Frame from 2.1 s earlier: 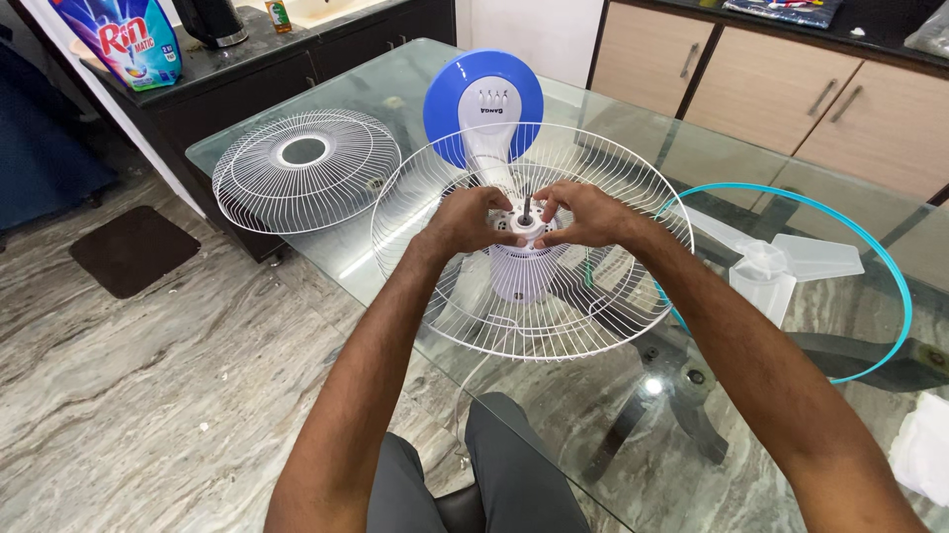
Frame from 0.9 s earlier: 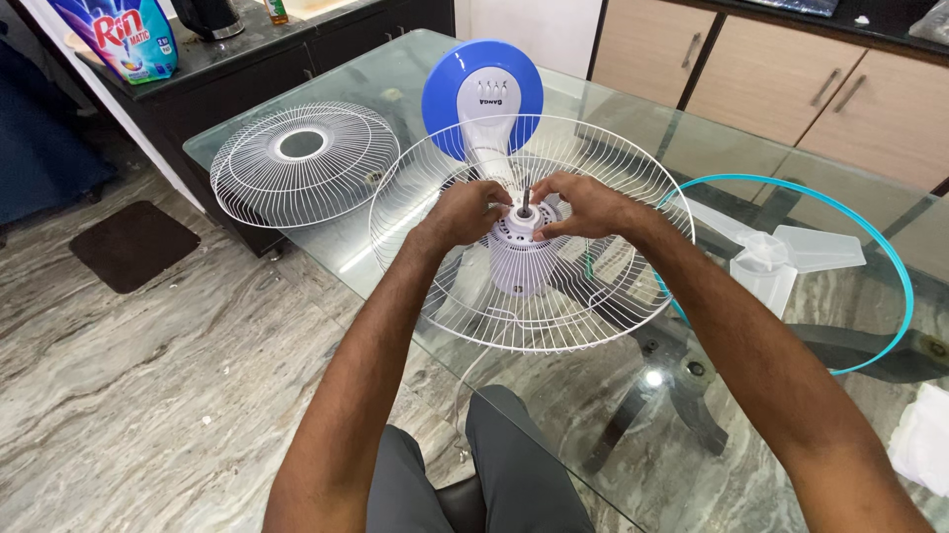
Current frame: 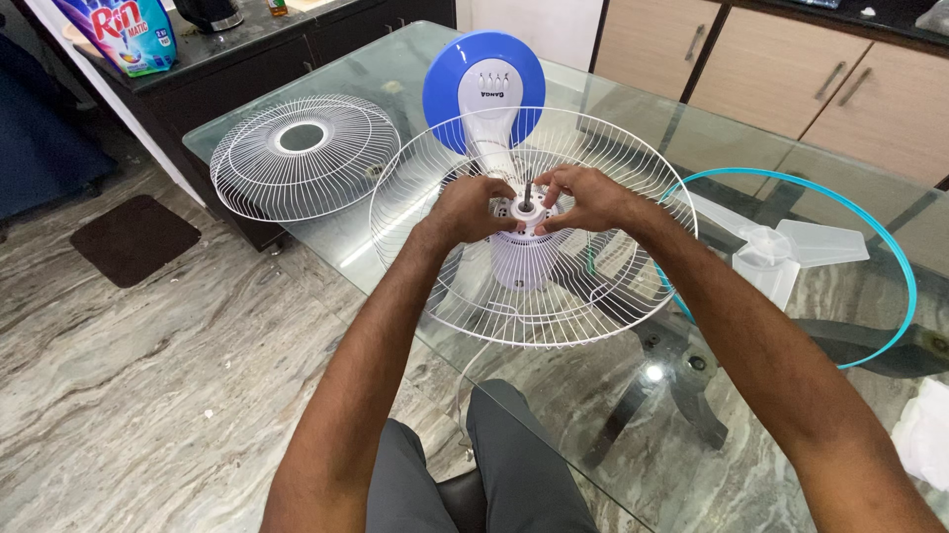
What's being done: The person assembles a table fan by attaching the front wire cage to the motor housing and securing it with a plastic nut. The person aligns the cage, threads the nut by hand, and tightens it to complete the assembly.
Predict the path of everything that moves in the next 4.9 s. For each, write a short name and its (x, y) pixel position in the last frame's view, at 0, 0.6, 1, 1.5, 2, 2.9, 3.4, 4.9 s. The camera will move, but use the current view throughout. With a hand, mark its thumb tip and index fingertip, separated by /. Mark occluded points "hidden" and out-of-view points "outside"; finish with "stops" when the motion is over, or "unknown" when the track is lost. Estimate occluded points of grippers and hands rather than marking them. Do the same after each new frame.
left hand: (517, 234)/(511, 203) (515, 231)/(514, 201) (509, 224)/(522, 198) (504, 219)/(513, 202) (508, 209)/(511, 203) (525, 236)/(500, 213) (513, 234)/(507, 206) (515, 231)/(503, 197)
right hand: (541, 237)/(553, 214) (537, 236)/(527, 186) (539, 234)/(526, 196) (539, 237)/(535, 196) (540, 239)/(544, 204) (539, 240)/(546, 206) (540, 238)/(552, 214) (547, 250)/(519, 196)

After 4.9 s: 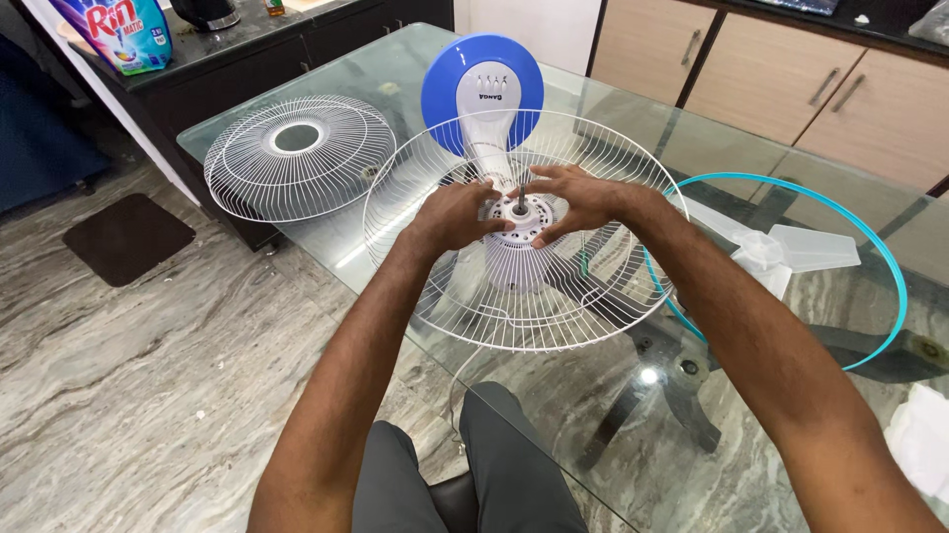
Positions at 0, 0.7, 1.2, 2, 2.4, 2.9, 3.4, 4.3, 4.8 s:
left hand: (509, 233)/(497, 199) (509, 231)/(497, 202) (501, 223)/(497, 204) (500, 214)/(496, 203) (501, 221)/(500, 200) (528, 234)/(494, 228) (526, 232)/(497, 229) (520, 227)/(503, 221) (514, 233)/(506, 206)
right hand: (541, 252)/(514, 198) (539, 249)/(520, 198) (538, 251)/(528, 203) (536, 251)/(542, 212) (535, 248)/(537, 205) (539, 255)/(539, 208) (538, 252)/(539, 208) (537, 252)/(538, 205) (535, 253)/(542, 213)

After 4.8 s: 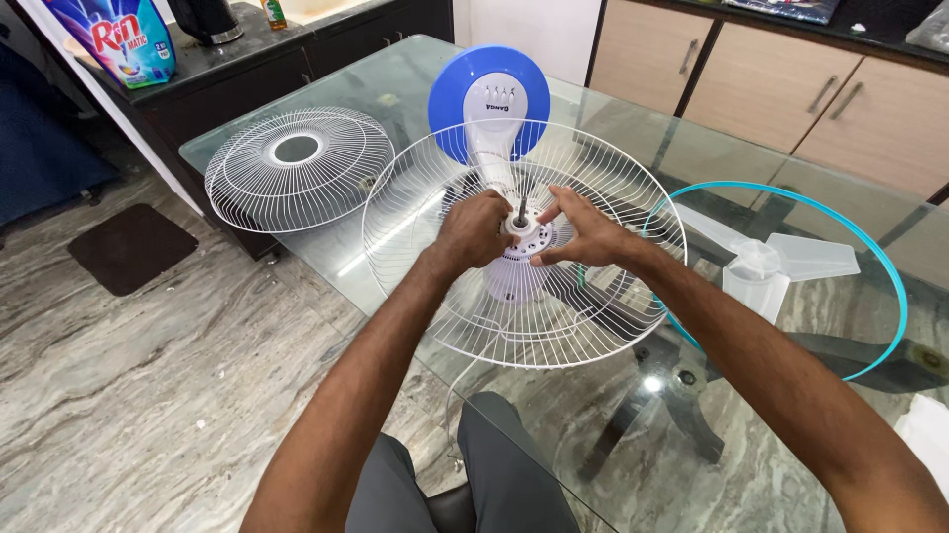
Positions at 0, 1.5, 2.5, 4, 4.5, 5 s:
left hand: (516, 246)/(509, 219) (512, 244)/(490, 218) (508, 234)/(494, 214) (507, 241)/(501, 224) (515, 236)/(508, 189) (524, 249)/(490, 224)
right hand: (537, 266)/(545, 225) (540, 268)/(517, 213) (535, 262)/(525, 205) (539, 255)/(530, 213) (534, 246)/(524, 217) (533, 245)/(527, 211)

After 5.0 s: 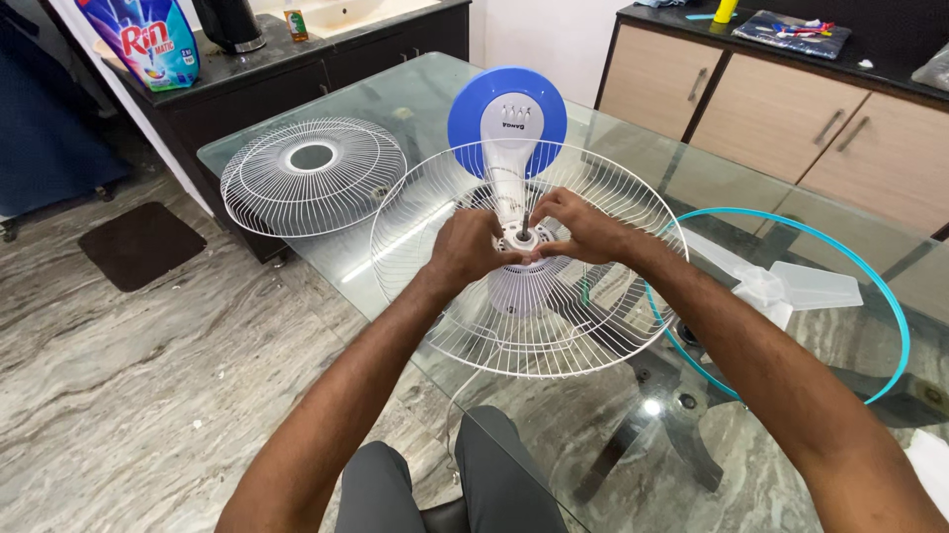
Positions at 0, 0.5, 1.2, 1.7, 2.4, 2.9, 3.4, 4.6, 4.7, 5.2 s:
left hand: (527, 265)/(495, 240) (528, 273)/(501, 251) (525, 274)/(492, 257) (541, 259)/(508, 254) (535, 252)/(506, 242) (536, 243)/(484, 239) (539, 252)/(499, 255) (530, 257)/(507, 226) (530, 260)/(498, 222) (524, 259)/(502, 243)
right hand: (537, 262)/(532, 229) (532, 259)/(534, 227) (537, 259)/(535, 225) (541, 256)/(536, 227) (538, 237)/(524, 222) (533, 237)/(524, 219) (538, 249)/(531, 229) (543, 250)/(548, 240) (542, 252)/(548, 240) (533, 268)/(544, 216)

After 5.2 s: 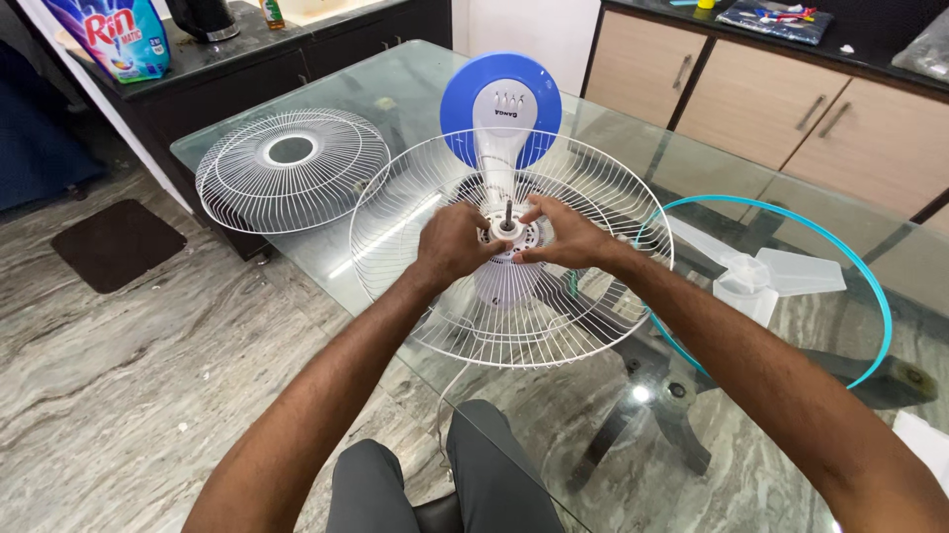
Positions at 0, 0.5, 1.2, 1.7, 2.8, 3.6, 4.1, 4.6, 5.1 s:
left hand: (507, 252)/(485, 237) (505, 249)/(480, 232) (504, 251)/(486, 234) (502, 246)/(484, 235) (494, 248)/(479, 222) (499, 244)/(490, 223) (496, 242)/(488, 230) (491, 239)/(491, 225) (486, 238)/(488, 228)
right hand: (517, 262)/(528, 208) (517, 262)/(530, 224) (519, 263)/(529, 232) (518, 262)/(530, 234) (520, 267)/(504, 204) (521, 266)/(503, 217) (522, 266)/(505, 218) (520, 266)/(512, 219) (519, 265)/(516, 218)

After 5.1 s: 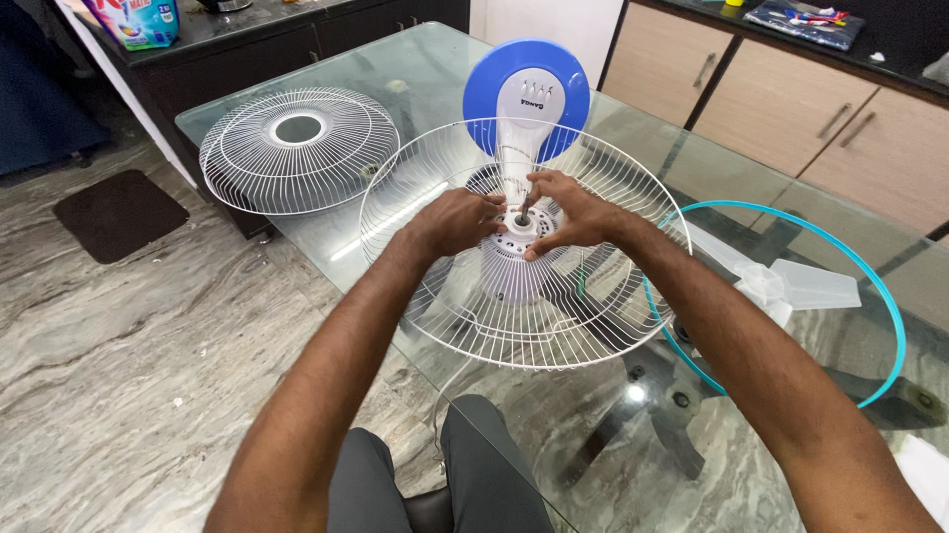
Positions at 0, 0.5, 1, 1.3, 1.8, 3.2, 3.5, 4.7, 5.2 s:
white plastic nut: (522, 224) (520, 224) (528, 224) (523, 222) (523, 223) (515, 213) stops
white wire fan cage with mounting hub: (525, 243) (522, 242) (532, 242) (529, 240) (525, 240) (519, 230) stops
blue and white table fan body: (517, 161) (517, 161) (517, 161) (517, 161) (522, 161) (608, 174) (620, 183) (626, 186) (630, 189)
left hand: (499, 231)/(501, 221) (513, 248)/(510, 226) (524, 254)/(500, 227) (525, 249)/(493, 238) (530, 255)/(492, 239) (500, 235)/(491, 217) (493, 223)/(491, 204) (513, 231)/(502, 214) (506, 230)/(496, 214)
right hand: (531, 261)/(530, 212) (538, 247)/(522, 214) (544, 244)/(530, 209) (544, 241)/(524, 210) (542, 242)/(526, 211) (519, 229)/(536, 204) (508, 225)/(532, 199) (528, 229)/(537, 209) (530, 230)/(540, 219)

